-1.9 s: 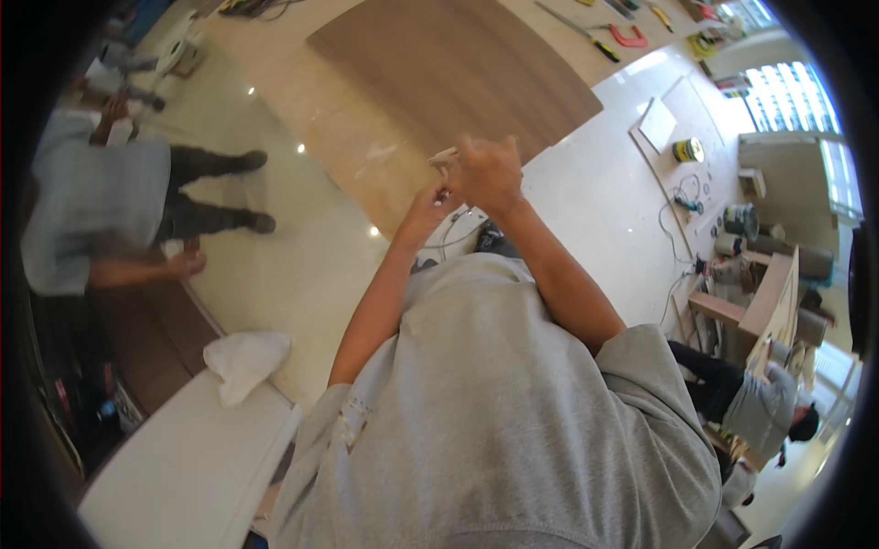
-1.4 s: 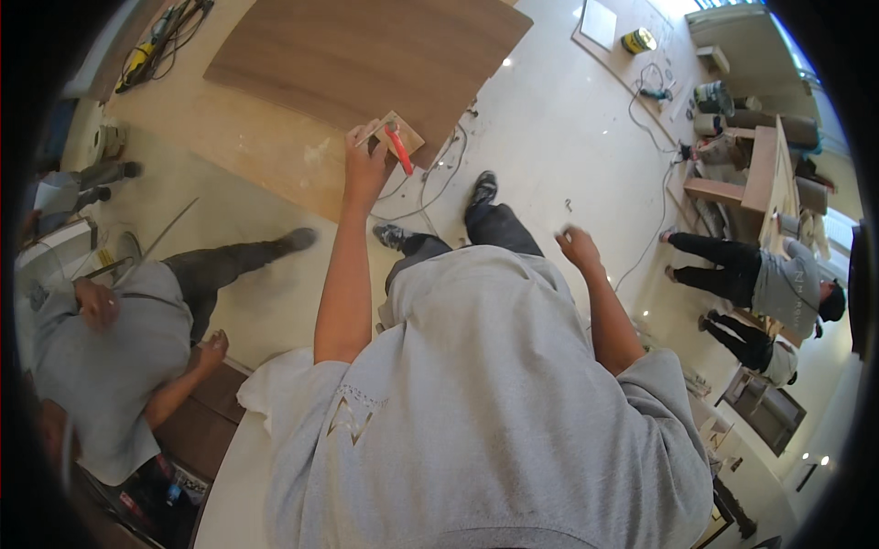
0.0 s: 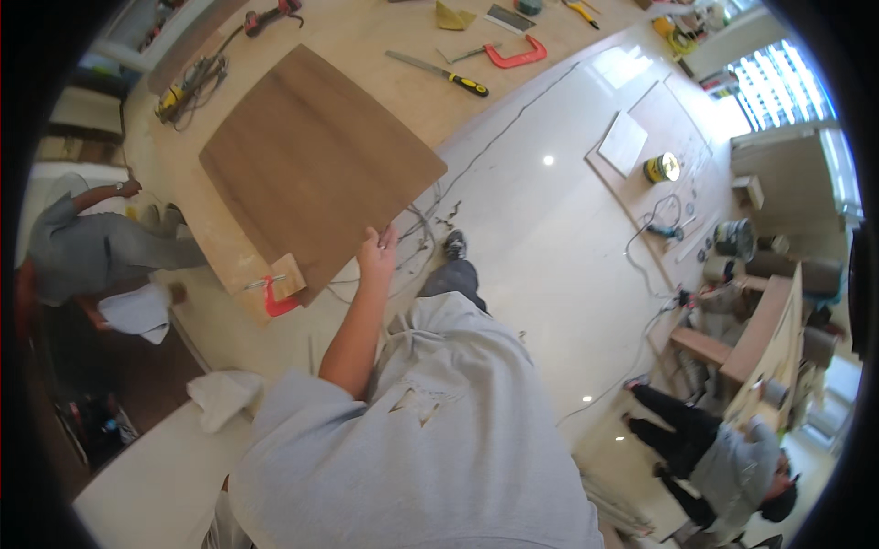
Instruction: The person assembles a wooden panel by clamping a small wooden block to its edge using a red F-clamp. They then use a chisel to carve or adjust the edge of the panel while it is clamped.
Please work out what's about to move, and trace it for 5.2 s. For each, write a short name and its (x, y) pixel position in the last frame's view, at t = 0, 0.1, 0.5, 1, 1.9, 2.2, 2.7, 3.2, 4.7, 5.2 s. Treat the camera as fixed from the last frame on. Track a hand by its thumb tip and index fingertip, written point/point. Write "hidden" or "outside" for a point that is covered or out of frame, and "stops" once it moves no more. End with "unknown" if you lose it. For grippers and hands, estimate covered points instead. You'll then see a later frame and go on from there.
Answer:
metal file with black and yellow handle: (439, 73) (439, 73) (439, 73) (439, 69) (391, 190) (378, 214) (368, 224) (360, 233) (366, 245) (368, 233)
left hand: (369, 225)/(376, 221) (370, 228)/(378, 225) (374, 240)/(383, 240) (402, 223)/(392, 237) (380, 252)/(379, 250) (368, 247)/(371, 238) (370, 233)/(376, 220) (367, 242)/(371, 231) (365, 247)/(368, 236) (372, 237)/(378, 229)
right hand: (520, 381)/(521, 387) (534, 365)/(537, 371) (566, 155)/(572, 161) (465, 100)/(469, 88) (417, 156)/(398, 159) (394, 182)/(374, 194) (374, 197)/(359, 209) (369, 201)/(354, 216) (374, 222)/(366, 227) (374, 210)/(366, 215)

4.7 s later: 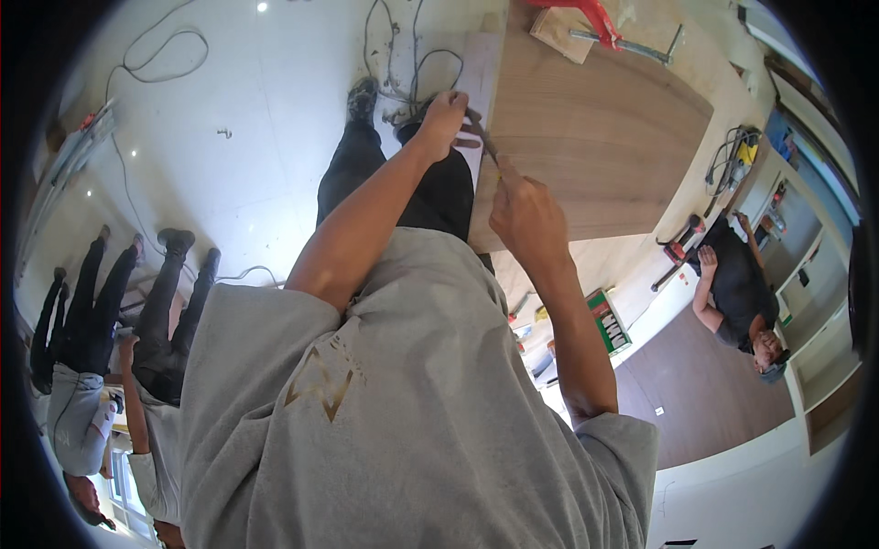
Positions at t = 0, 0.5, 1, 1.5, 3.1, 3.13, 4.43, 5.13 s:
metal file with black and yellow handle: (489, 145) (500, 169) (498, 172) (485, 168) (491, 204) (492, 208) (481, 200) (487, 163)
left hand: (469, 95)/(474, 101) (474, 116)/(470, 119) (473, 120)/(470, 124) (469, 123)/(466, 127) (470, 153)/(466, 157) (473, 156)/(469, 160) (468, 150)/(466, 153) (467, 118)/(465, 119)
right hand: (504, 191)/(505, 165) (517, 213)/(518, 186) (516, 214)/(513, 191) (502, 203)/(501, 183) (502, 246)/(504, 219) (506, 255)/(509, 224) (490, 244)/(494, 221) (507, 201)/(503, 171)

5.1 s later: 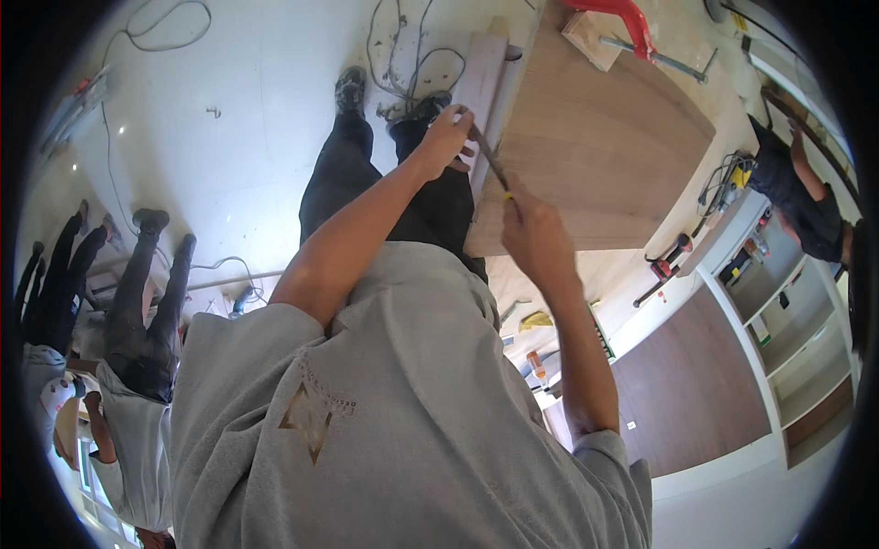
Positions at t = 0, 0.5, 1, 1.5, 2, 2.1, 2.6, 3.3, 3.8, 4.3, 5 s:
metal file with black and yellow handle: (493, 162) (512, 160) (496, 167) (483, 183) (482, 188) (498, 173) (493, 192) (487, 195) (479, 199) (489, 194) (472, 205)
left hand: (475, 114)/(470, 116) (481, 108)/(477, 112) (475, 122)/(473, 125) (465, 143)/(462, 152) (462, 151)/(456, 153) (472, 132)/(470, 132) (473, 148)/(467, 143) (470, 153)/(470, 159) (464, 159)/(456, 160) (471, 158)/(467, 163) (464, 165)/(454, 156)
right hand: (515, 203)/(512, 172) (530, 196)/(527, 175) (519, 195)/(515, 180) (504, 201)/(499, 193) (499, 212)/(501, 203) (520, 212)/(520, 201) (509, 226)/(510, 215) (507, 228)/(507, 221) (499, 226)/(498, 218) (498, 234)/(499, 223) (483, 246)/(484, 231)

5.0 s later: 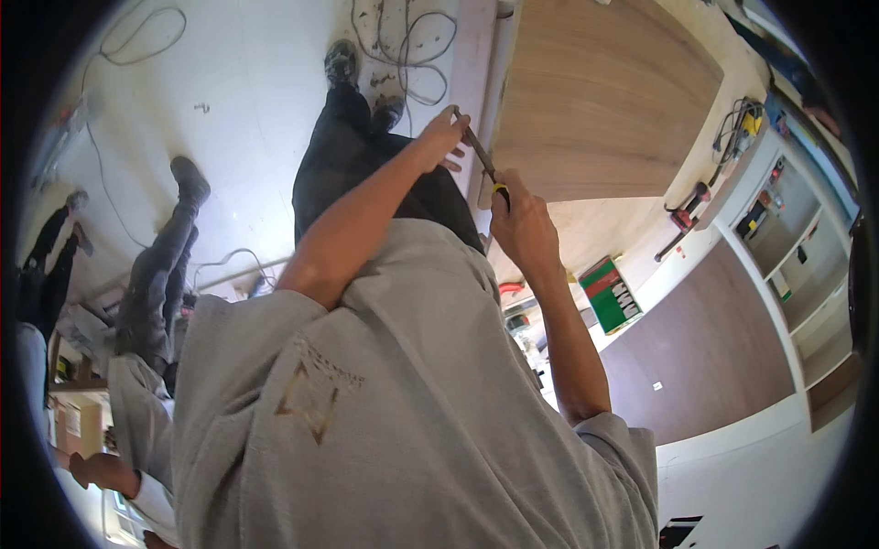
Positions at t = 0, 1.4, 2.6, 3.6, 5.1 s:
metal file with black and yellow handle: (483, 156) (481, 177) (496, 210) (502, 177) (483, 174)
left hand: (470, 118)/(458, 112) (470, 139)/(459, 138) (475, 173)/(468, 179) (472, 129)/(464, 125) (466, 135)/(460, 136)
right hand: (500, 195)/(500, 179) (501, 218)/(502, 205) (522, 234)/(521, 227) (533, 214)/(534, 199) (507, 203)/(506, 196)

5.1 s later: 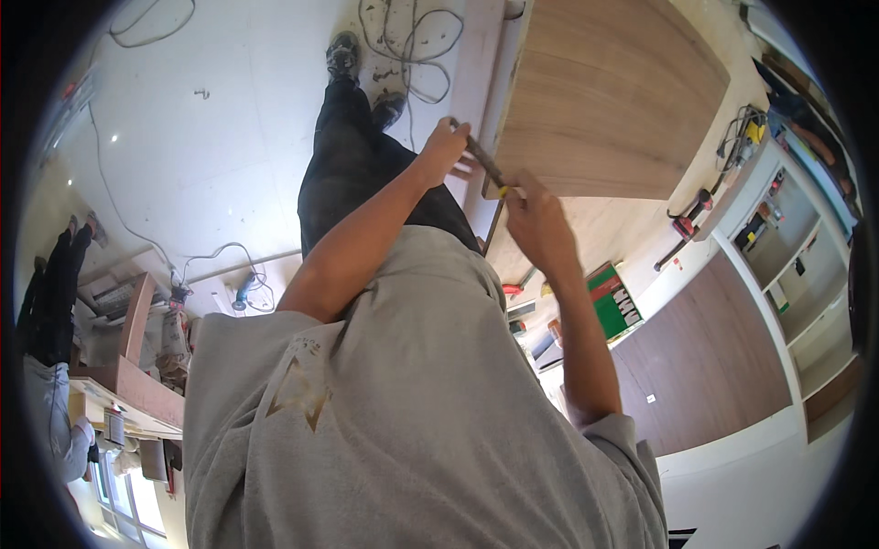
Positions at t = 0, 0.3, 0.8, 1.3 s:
metal file with black and yellow handle: (488, 165) (505, 167) (499, 161) (481, 160)
right hand: (514, 191)/(512, 185) (531, 195)/(526, 185) (525, 191)/(523, 186) (501, 180)/(503, 175)

